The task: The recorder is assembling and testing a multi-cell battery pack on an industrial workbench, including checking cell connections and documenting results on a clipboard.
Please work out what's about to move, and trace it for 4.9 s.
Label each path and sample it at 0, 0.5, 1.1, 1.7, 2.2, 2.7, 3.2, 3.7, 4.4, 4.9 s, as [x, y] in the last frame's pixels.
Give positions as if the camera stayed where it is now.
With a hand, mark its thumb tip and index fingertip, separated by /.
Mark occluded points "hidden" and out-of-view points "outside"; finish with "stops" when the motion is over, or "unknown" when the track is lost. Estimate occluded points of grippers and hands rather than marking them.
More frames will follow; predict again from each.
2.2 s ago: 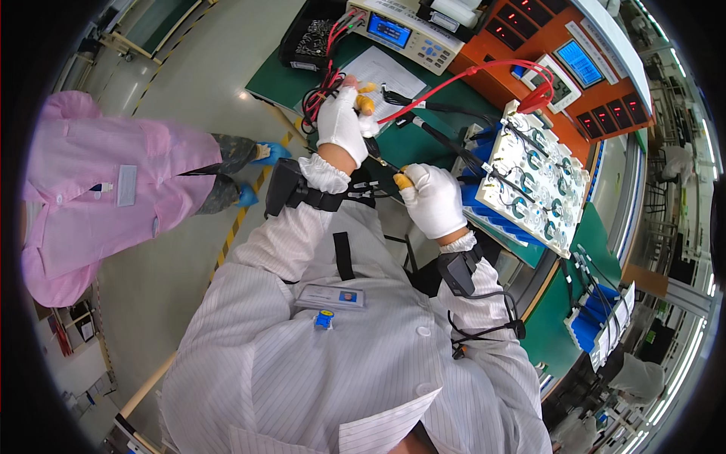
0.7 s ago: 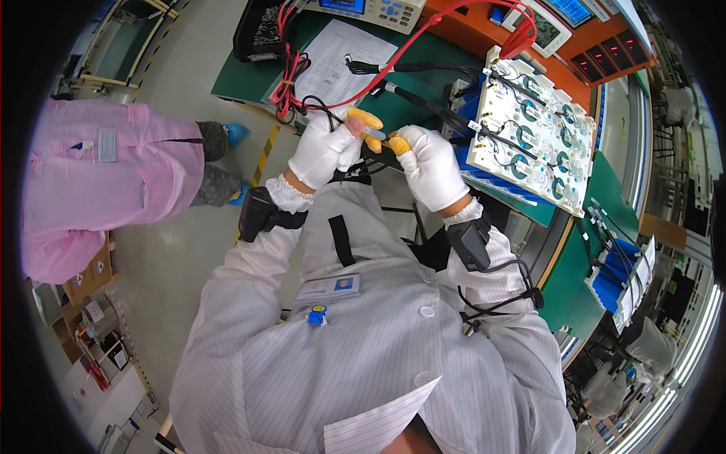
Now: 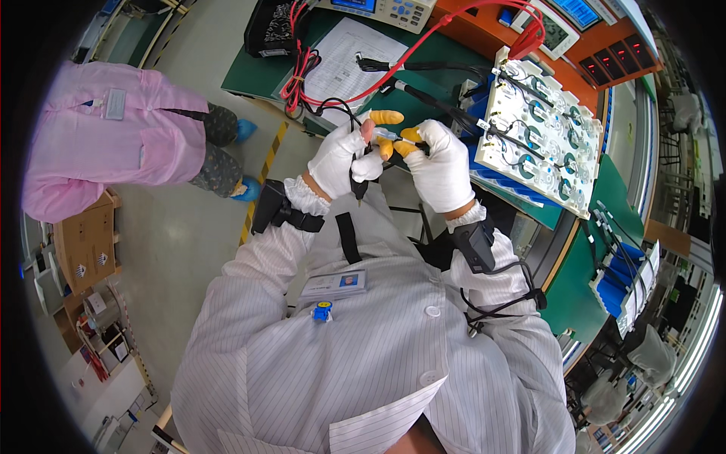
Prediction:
red test lead: [402, 59] [402, 59] [405, 57] [319, 116] [281, 130] [273, 90] [280, 83] stops
black test lead: [337, 102] [338, 102] [303, 108] [273, 121] [256, 154] [271, 110] [275, 118] stops
black battery cable with connector: [397, 138] [397, 141] [361, 155] stops
small blue stamp: [506, 15] [506, 15] [506, 15] [506, 15] [517, 23] [528, 31] [566, 61] [373, 148] [375, 101] [372, 100]
left hand: [364, 118]/[396, 120] [366, 116]/[397, 122] [327, 106]/[358, 109] [237, 162]/[315, 129] [251, 203]/[251, 194] [272, 144]/[270, 121] [326, 154]/[336, 124] [346, 148]/[348, 122] [357, 146]/[353, 121] [356, 147]/[355, 119]
right hand: [406, 149]/[413, 138] [411, 147]/[411, 138] [520, 44]/[538, 27] [513, 11]/[512, 1] [504, 21]/[505, 20] [528, 41]/[529, 35] [561, 70]/[564, 60] [376, 160]/[383, 140] [384, 109]/[385, 96] [381, 106]/[381, 94]

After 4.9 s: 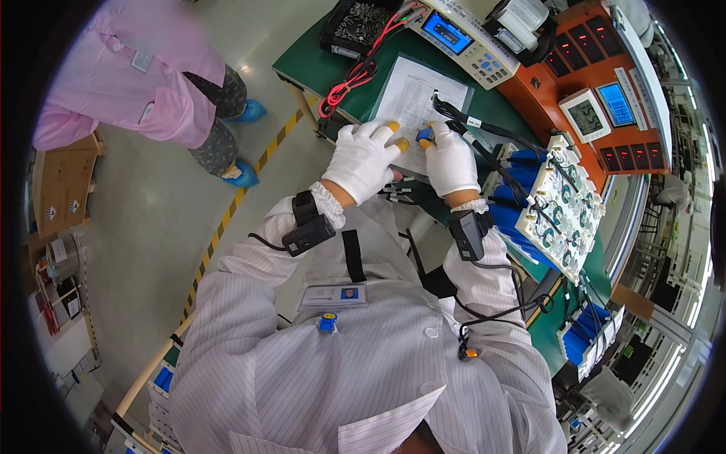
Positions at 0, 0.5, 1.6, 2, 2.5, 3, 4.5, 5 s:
small blue stamp: [424, 135] [424, 140] [529, 237] [604, 213] [605, 125] [551, 86] [547, 80] [547, 80]
left hand: [395, 175]/[402, 148] [394, 175]/[396, 152] outside unknown
right hand: [429, 144]/[431, 131] [425, 147]/[427, 139] [531, 242]/[524, 216] [600, 220]/[604, 196] [604, 133]/[609, 123] [557, 89]/[558, 85] [600, 171]/[600, 157] [595, 171]/[592, 164]

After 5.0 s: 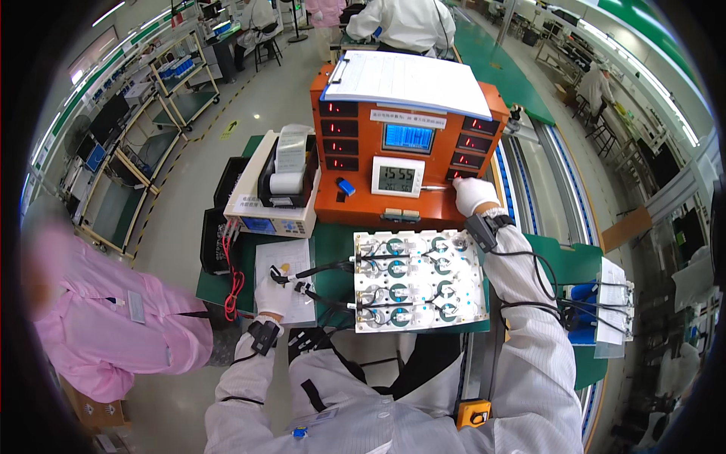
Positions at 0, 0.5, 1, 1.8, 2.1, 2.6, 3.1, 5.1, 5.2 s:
pen: [440, 187] [482, 156] [463, 46] [443, 45] [445, 46] hidden hidden [442, 191] [442, 191]
left hand: [290, 278]/[284, 271] [297, 282]/[287, 277] [297, 285]/[289, 281] [293, 285]/[292, 280] [293, 285]/[292, 278] [295, 286]/[293, 279] [301, 279]/[295, 280] [291, 326]/[291, 305] [289, 325]/[291, 308]
right hand: [465, 193]/[461, 189] [507, 178]/[506, 176] [438, 60]/[435, 63] [426, 63]/[426, 69] [427, 65]/[426, 69] [435, 61]/[432, 64] [505, 189]/[503, 185] [556, 316]/[561, 300] [555, 327]/[559, 311]

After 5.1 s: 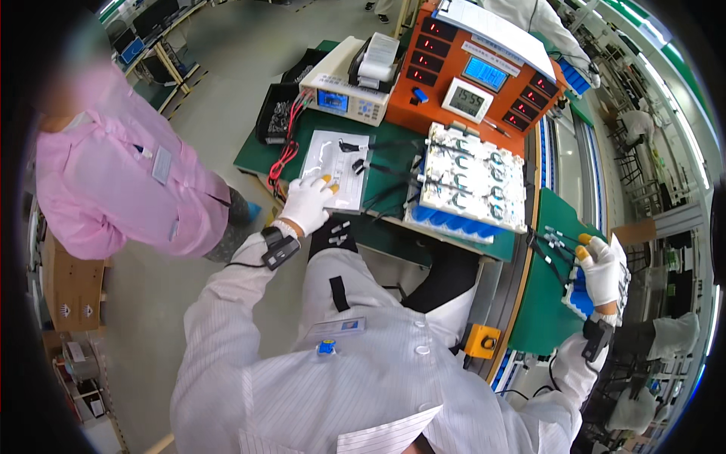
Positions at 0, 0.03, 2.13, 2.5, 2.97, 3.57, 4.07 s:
printed sheet in clear plastic sleeve: [336, 170] [336, 170] [404, 147] [511, 170] [472, 220] [438, 228] [452, 226]
left hand: [327, 210]/[334, 190] [326, 209]/[333, 192] [324, 85]/[322, 69] [344, 199]/[348, 189] [371, 226]/[382, 197] [386, 206]/[382, 186] [413, 151]/[410, 170]
right hand: [577, 248]/[581, 238] [575, 257]/[579, 247] [419, 142]/[430, 122] [548, 170]/[549, 165] [524, 201]/[529, 206] [508, 195]/[504, 201] [512, 204]/[502, 213]

